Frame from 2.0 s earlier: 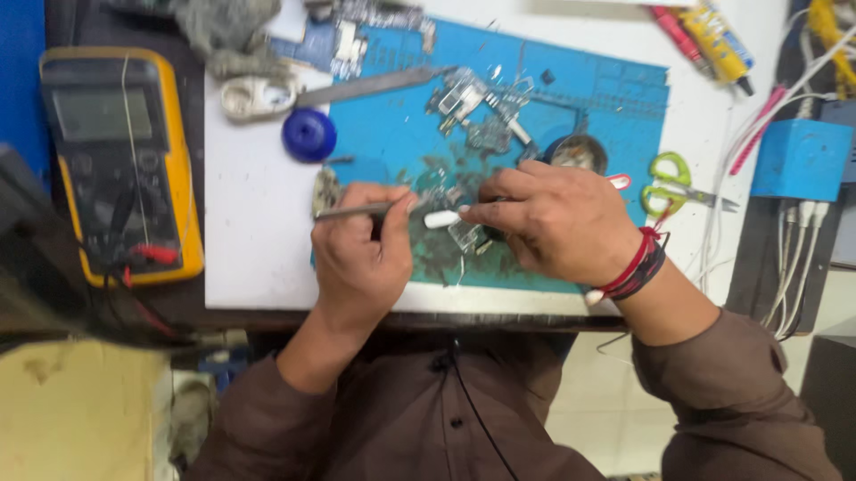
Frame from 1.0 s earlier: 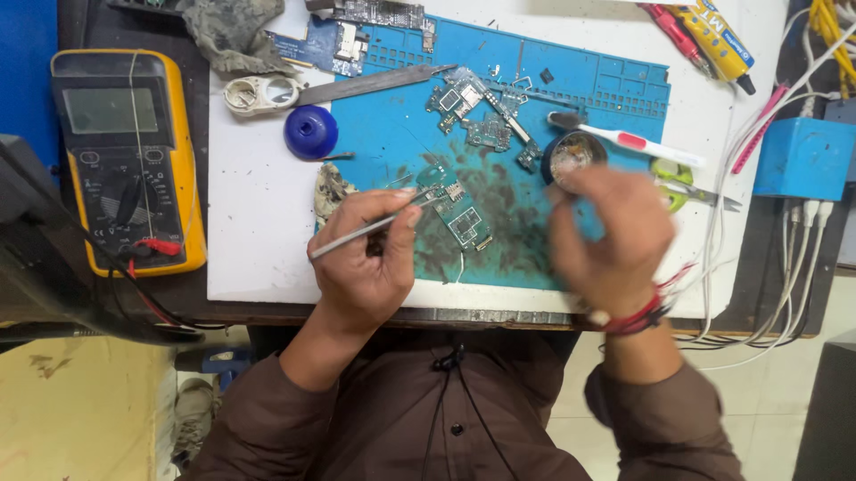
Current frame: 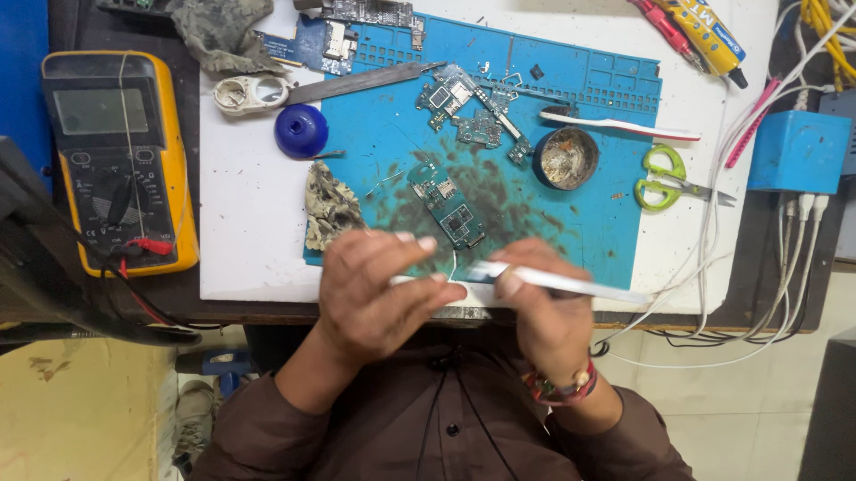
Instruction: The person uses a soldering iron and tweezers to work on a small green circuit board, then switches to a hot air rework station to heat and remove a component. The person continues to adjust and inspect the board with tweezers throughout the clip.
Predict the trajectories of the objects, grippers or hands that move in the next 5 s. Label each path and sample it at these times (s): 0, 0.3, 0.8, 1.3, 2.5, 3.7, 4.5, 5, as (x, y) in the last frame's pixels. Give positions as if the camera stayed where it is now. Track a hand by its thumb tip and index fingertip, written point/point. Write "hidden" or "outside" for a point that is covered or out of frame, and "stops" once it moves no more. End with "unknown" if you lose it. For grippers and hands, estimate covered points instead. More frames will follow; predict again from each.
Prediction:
metal tweezers: (555, 282) (545, 238) (511, 244) (512, 244) (510, 244) (510, 246) (511, 245) (505, 272)
left hand: (464, 302)/(440, 281) (449, 251)/(424, 222) (450, 240)/(433, 213) (450, 240)/(433, 213) (447, 241)/(430, 215) (448, 240)/(430, 214) (447, 239)/(431, 213) (437, 252)/(438, 237)
right hand: (509, 278)/(497, 258) (482, 226)/(494, 203) (469, 225)/(474, 208) (470, 225)/(474, 210) (468, 226)/(473, 210) (467, 225)/(472, 210) (466, 223)/(470, 208) (457, 254)/(480, 242)

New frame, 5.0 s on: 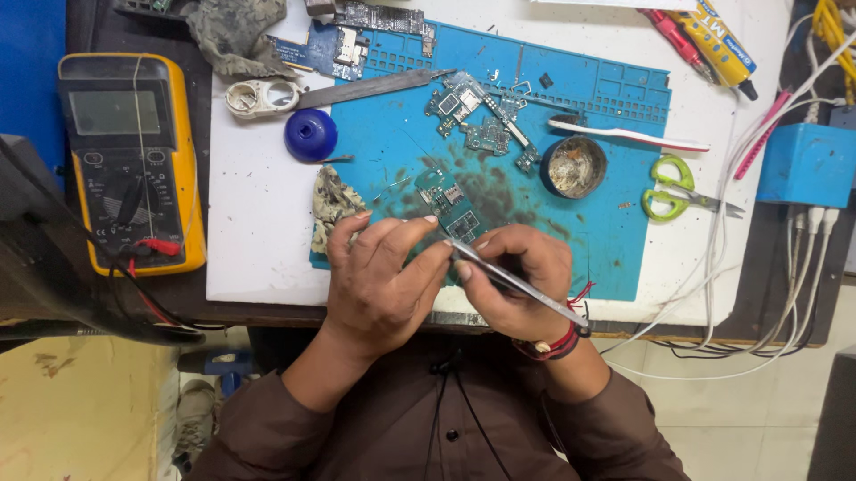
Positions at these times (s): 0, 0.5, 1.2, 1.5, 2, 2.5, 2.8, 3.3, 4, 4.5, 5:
metal tweezers: (512, 281) (595, 245) (508, 305) (514, 347) (275, 374) outside (258, 295) (377, 224) (383, 228) stops
soldering iron: hidden hidden hidden hidden hidden hidden (553, 197) (526, 293) stops
left hand: (444, 260)/(445, 245) (450, 262)/(425, 258) (451, 273)/(455, 238) (449, 291)/(472, 271) (354, 333)/(347, 316) outside (348, 277)/(334, 265) (426, 217)/(416, 211) (429, 218)/(419, 212) stops
right hand: (464, 262)/(487, 251) (580, 227)/(578, 202) (479, 276)/(482, 259) (469, 328)/(480, 303) (238, 109)/(232, 36) unknown

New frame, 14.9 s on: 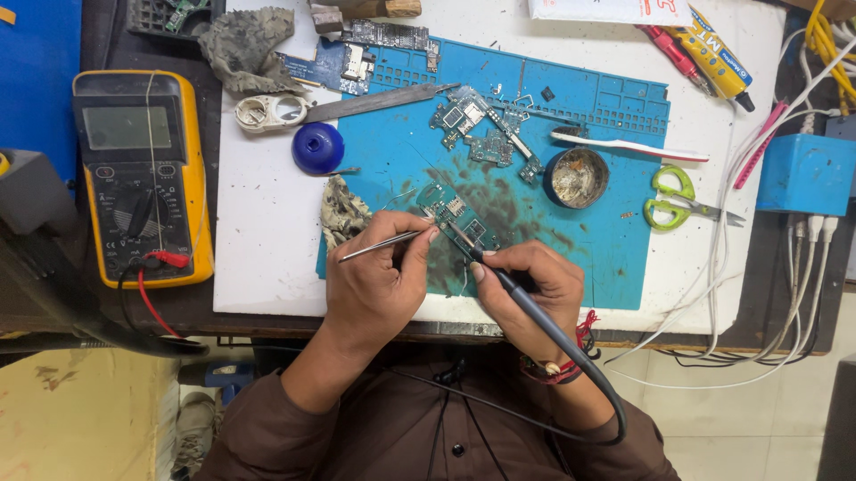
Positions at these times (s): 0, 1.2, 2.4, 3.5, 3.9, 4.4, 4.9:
metal tweezers: (388, 242) (385, 243) (151, 386) (334, 418) (483, 338) (603, 270) (587, 257)
soldering iron: (526, 305) (526, 305) (410, 233) hidden hidden hidden hidden
left hand: (431, 232)/(421, 228) (430, 230)/(421, 226) (219, 342)/(178, 335) (397, 403)/(381, 389) (462, 360)/(445, 347) (442, 261)/(433, 244) (447, 266)/(438, 249)
right hand: (480, 266)/(489, 258) (480, 265)/(490, 257) (332, 197)/(336, 163) unknown

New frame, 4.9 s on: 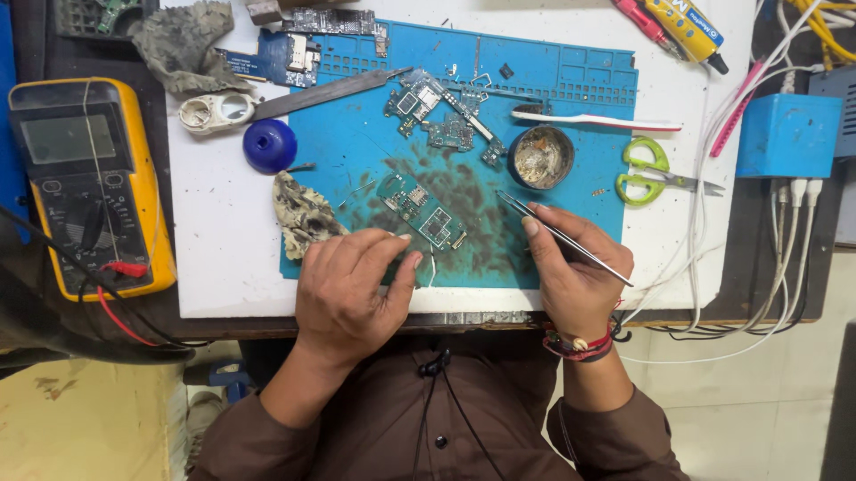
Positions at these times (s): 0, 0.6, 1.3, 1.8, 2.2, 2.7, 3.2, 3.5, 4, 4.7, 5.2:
metal tweezers: (564, 238) (568, 238) (567, 239) (567, 239) (568, 240) (566, 239) (582, 241) (539, 247) (514, 237) (483, 245) (510, 267)
black and yellow hot air gun: (19, 305) (19, 305) (19, 305) (19, 305) (19, 305) (19, 305) (19, 305) outside outside outside (221, 275)
left hand: (414, 257)/(403, 240) (414, 258)/(402, 241) (414, 258)/(401, 238) (415, 258)/(399, 238) (423, 259)/(389, 196) (416, 255)/(390, 207) (151, 333)/(92, 336) (33, 342)/outside (49, 326)/(30, 311) (11, 396)/outside (227, 394)/(172, 360)
right hand: (532, 225)/(541, 205) (534, 223)/(542, 205) (533, 223)/(541, 205) (532, 224)/(540, 206) (534, 226)/(543, 208) (531, 226)/(539, 209) (548, 225)/(561, 203) (513, 224)/(518, 210) (492, 218)/(490, 211) (468, 232)/(463, 227) (486, 259)/(489, 249)

